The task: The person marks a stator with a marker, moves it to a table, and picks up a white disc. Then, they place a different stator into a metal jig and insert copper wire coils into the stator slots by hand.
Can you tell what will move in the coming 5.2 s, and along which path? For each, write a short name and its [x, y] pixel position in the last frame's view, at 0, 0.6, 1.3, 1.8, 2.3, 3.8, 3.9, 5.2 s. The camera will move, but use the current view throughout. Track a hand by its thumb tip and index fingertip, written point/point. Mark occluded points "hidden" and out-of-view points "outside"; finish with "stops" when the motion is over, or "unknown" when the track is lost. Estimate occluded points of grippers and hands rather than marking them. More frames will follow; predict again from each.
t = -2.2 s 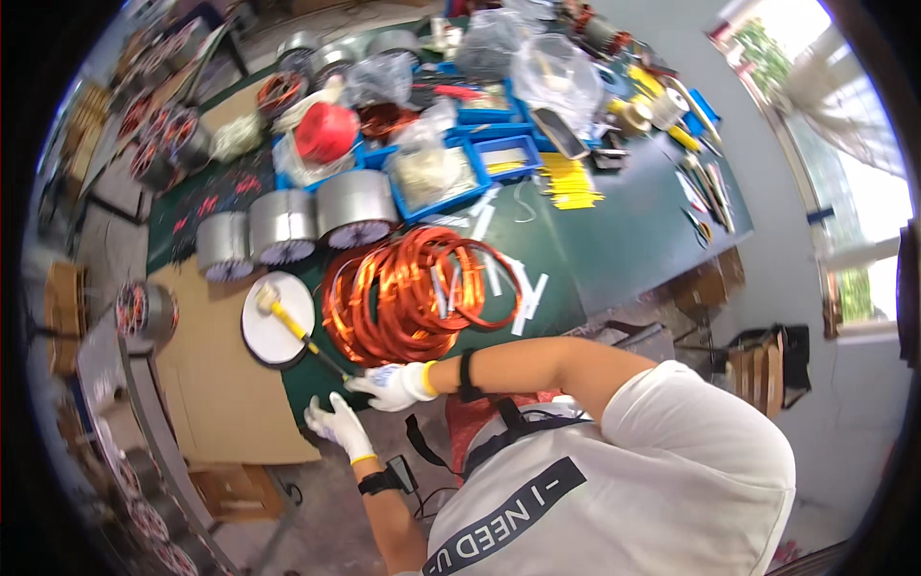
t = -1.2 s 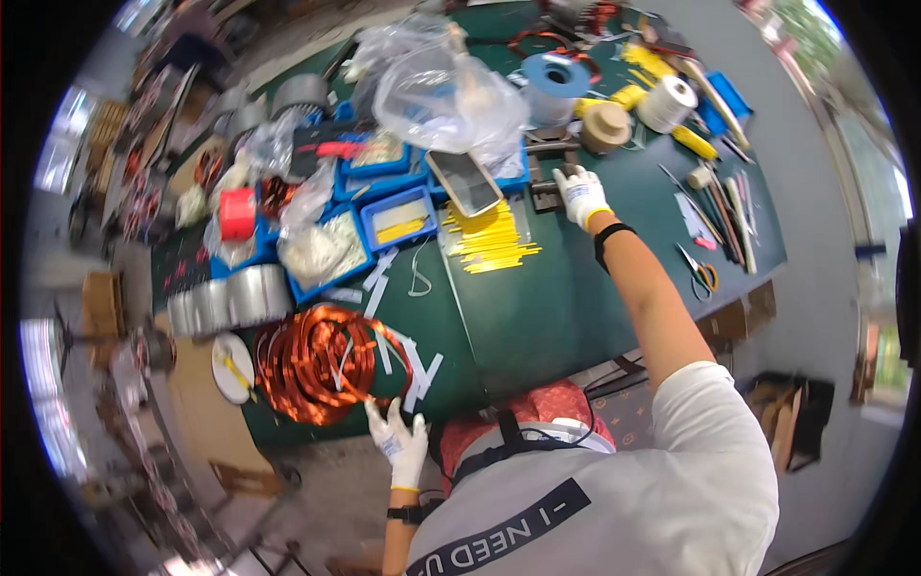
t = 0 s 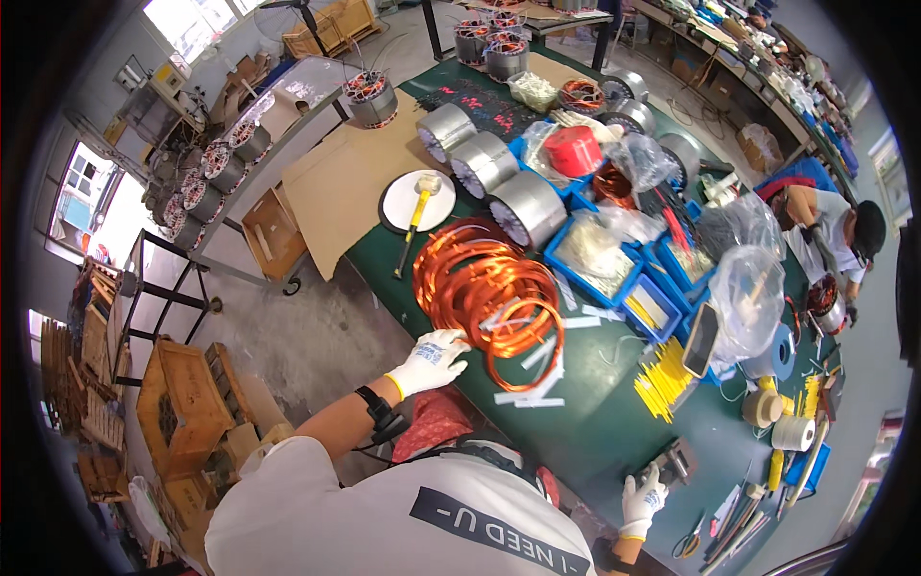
grey steel stator core with white slot liners: [448, 134] [448, 134] [450, 133] [457, 145] [432, 140] [646, 473] [654, 477] [684, 483]
left hand: [463, 367]/[466, 349] [371, 247]/[377, 235] [422, 138]/[436, 150] [426, 135]/[439, 153] [408, 135]/[407, 150] [644, 459]/[621, 458] [657, 466]/[634, 464] [446, 321]/[449, 319]
right hand: [630, 481]/[656, 463] [478, 279]/[490, 249] [475, 104]/[495, 115] [449, 117]/[478, 137] [426, 114]/[447, 132] [664, 466]/[666, 472] [676, 469]/[676, 476] [492, 383]/[505, 372]

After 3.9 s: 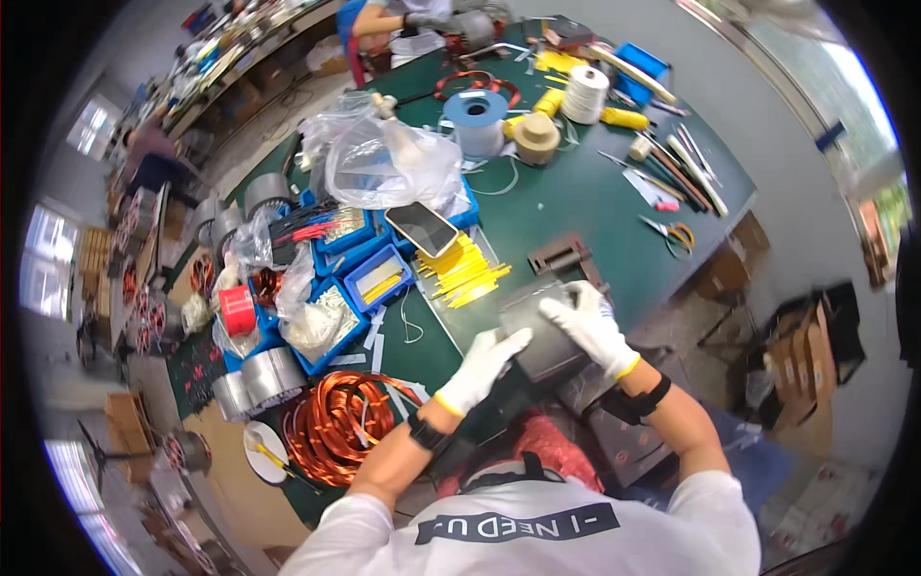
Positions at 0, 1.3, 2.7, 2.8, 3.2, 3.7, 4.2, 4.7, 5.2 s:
grey steel stator core with white slot liners: [547, 331] [585, 276] stops
copper wire coil bundle: hidden [379, 412] [525, 485] [590, 458] [657, 287] [636, 217] stops
copper wire coil bundle: hidden hidden [366, 413] [367, 414] [357, 428] [364, 426] [388, 390] [423, 437] [516, 448]
left hand: [529, 331]/[521, 353] [356, 470]/[358, 465] [343, 437]/[328, 435] [340, 435]/[326, 431] [336, 444]/[320, 445] [340, 449]/[336, 457] [391, 425]/[381, 415] [340, 447]/[321, 433] [332, 450]/[310, 445]
right hand: [543, 307]/[567, 292] [427, 443]/[421, 428] [624, 392]/[611, 396] [669, 373]/[661, 382] [653, 330]/[654, 312] [678, 293]/[679, 274] [385, 457]/[383, 429] [414, 474]/[385, 442] [503, 473]/[495, 437]

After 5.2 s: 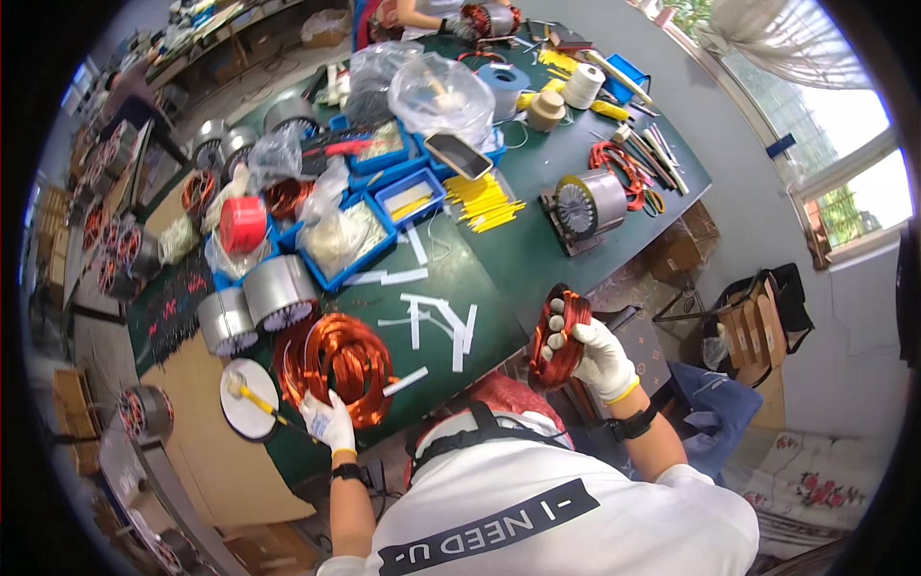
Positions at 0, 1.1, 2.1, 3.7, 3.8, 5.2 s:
copper wire coil bundle: [558, 337] [564, 157] [538, 157] stops
copper wire coil bundle: [347, 369] [350, 350] [348, 351] [528, 269] [528, 278] [512, 270]
pile of copper wire coils: [314, 363] [314, 363] [314, 363] [332, 366] stops
left hand: [330, 394]/[304, 392] [338, 383]/[313, 382] [350, 369]/[342, 380] [332, 381]/[323, 375] [333, 381]/[326, 375] [355, 412]/[331, 395]
right hand: [583, 322]/[563, 299] [540, 145]/[539, 145] [374, 414]/[364, 374] [523, 314]/[537, 305] [524, 323]/[535, 312] [518, 265]/[518, 269]

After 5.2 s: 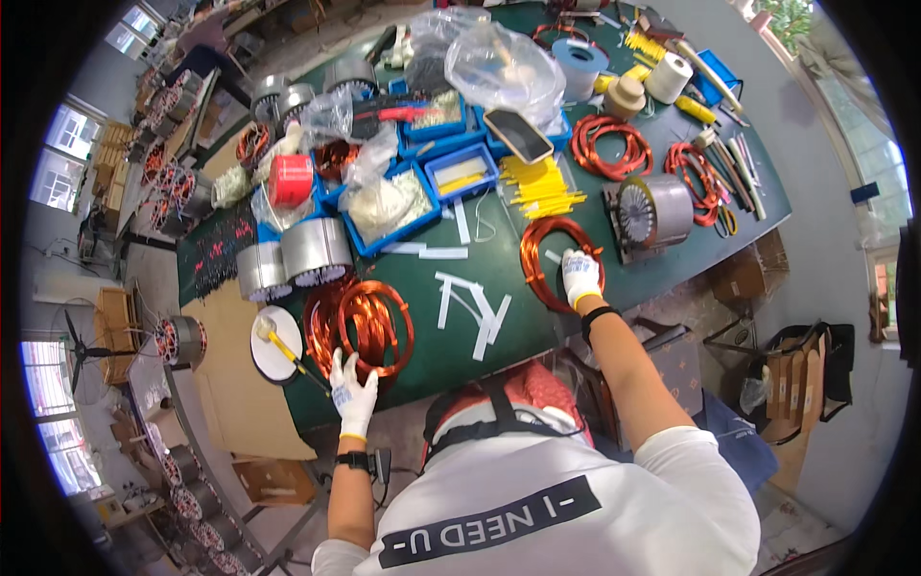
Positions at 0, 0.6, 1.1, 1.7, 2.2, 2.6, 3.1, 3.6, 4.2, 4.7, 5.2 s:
white paper strips: [472, 310] [472, 310] [469, 302] [433, 288] [432, 311] stops
left hand: [372, 376]/[353, 356] [345, 392]/[328, 373] [488, 363]/[499, 337] [493, 347]/[488, 305] [471, 394]/[461, 361] [497, 382]/[488, 353] [518, 430]/[517, 432] [598, 305]/[596, 302] [567, 355]/[568, 349] [583, 349]/[584, 340] [597, 292]/[604, 287]
right hand: [569, 260]/[569, 262] [569, 270]/[558, 244] [560, 270]/[557, 259] [521, 300]/[514, 288] [653, 390]/[656, 387] [731, 416]/[733, 414] [714, 445]/[704, 449] [728, 358]/[728, 353] [661, 376]/[650, 356] [654, 351]/[647, 337] [699, 297]/[693, 288]

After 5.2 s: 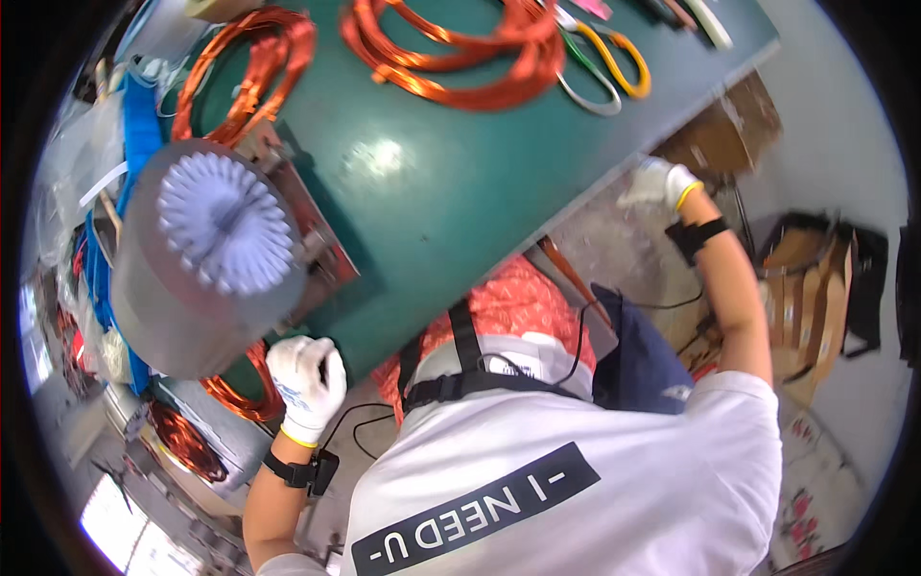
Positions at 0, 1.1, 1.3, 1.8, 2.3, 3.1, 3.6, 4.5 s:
copper wire coil bundle: [453, 40] [462, 20] [442, 49] [397, 55] [397, 55] [397, 55] [417, 44] [480, 118]
copper wire coil bundle: [242, 382] [232, 354] [230, 356] [226, 373] [228, 358] [226, 365] [213, 372] [207, 401]
left hand: [328, 349]/[326, 343] [309, 388]/[271, 374] [306, 387]/[270, 375] [321, 384]/[266, 374] [319, 378]/[270, 376] [311, 385]/[279, 388] [301, 385]/[255, 384] [549, 261]/[533, 185]
right hand: [633, 211]/[622, 189] [501, 110]/[476, 76] [511, 134]/[474, 107] [593, 27]/outside outside [265, 2]/outside [496, 124]/[469, 93] [582, 222]/[549, 141]

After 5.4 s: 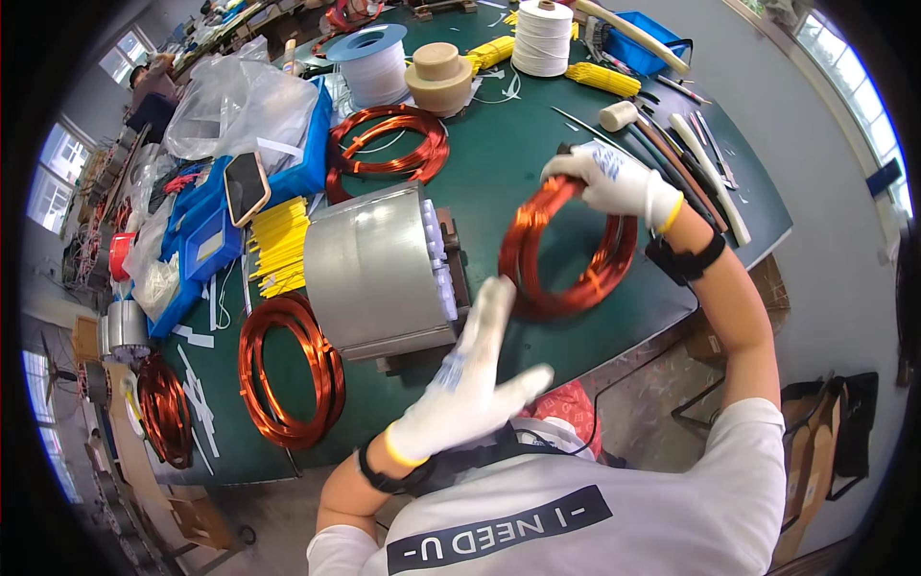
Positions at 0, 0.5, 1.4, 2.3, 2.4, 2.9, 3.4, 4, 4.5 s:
grey steel stator core with white slot liners: [378, 272] [373, 275] [392, 272] [404, 270] [387, 281] [395, 276] [379, 291] [357, 303] [366, 296]
copper wire coil bundle: [568, 248] [559, 208] stops
left hand: [538, 362]/[505, 292] [297, 359]/[308, 309] [340, 410]/[324, 312] [319, 316]/[245, 281] [294, 308]/[252, 283] [315, 381]/[292, 314] [313, 390]/[292, 326] [345, 404]/[262, 401] [320, 404]/[283, 350]
right hand: [581, 191]/[548, 177] [519, 246]/[507, 218] [483, 373]/[482, 293] [482, 379]/[478, 305] [481, 377]/[478, 303] [479, 369]/[477, 304] [485, 368]/[478, 313] [479, 382]/[471, 313] [447, 375]/[445, 282]

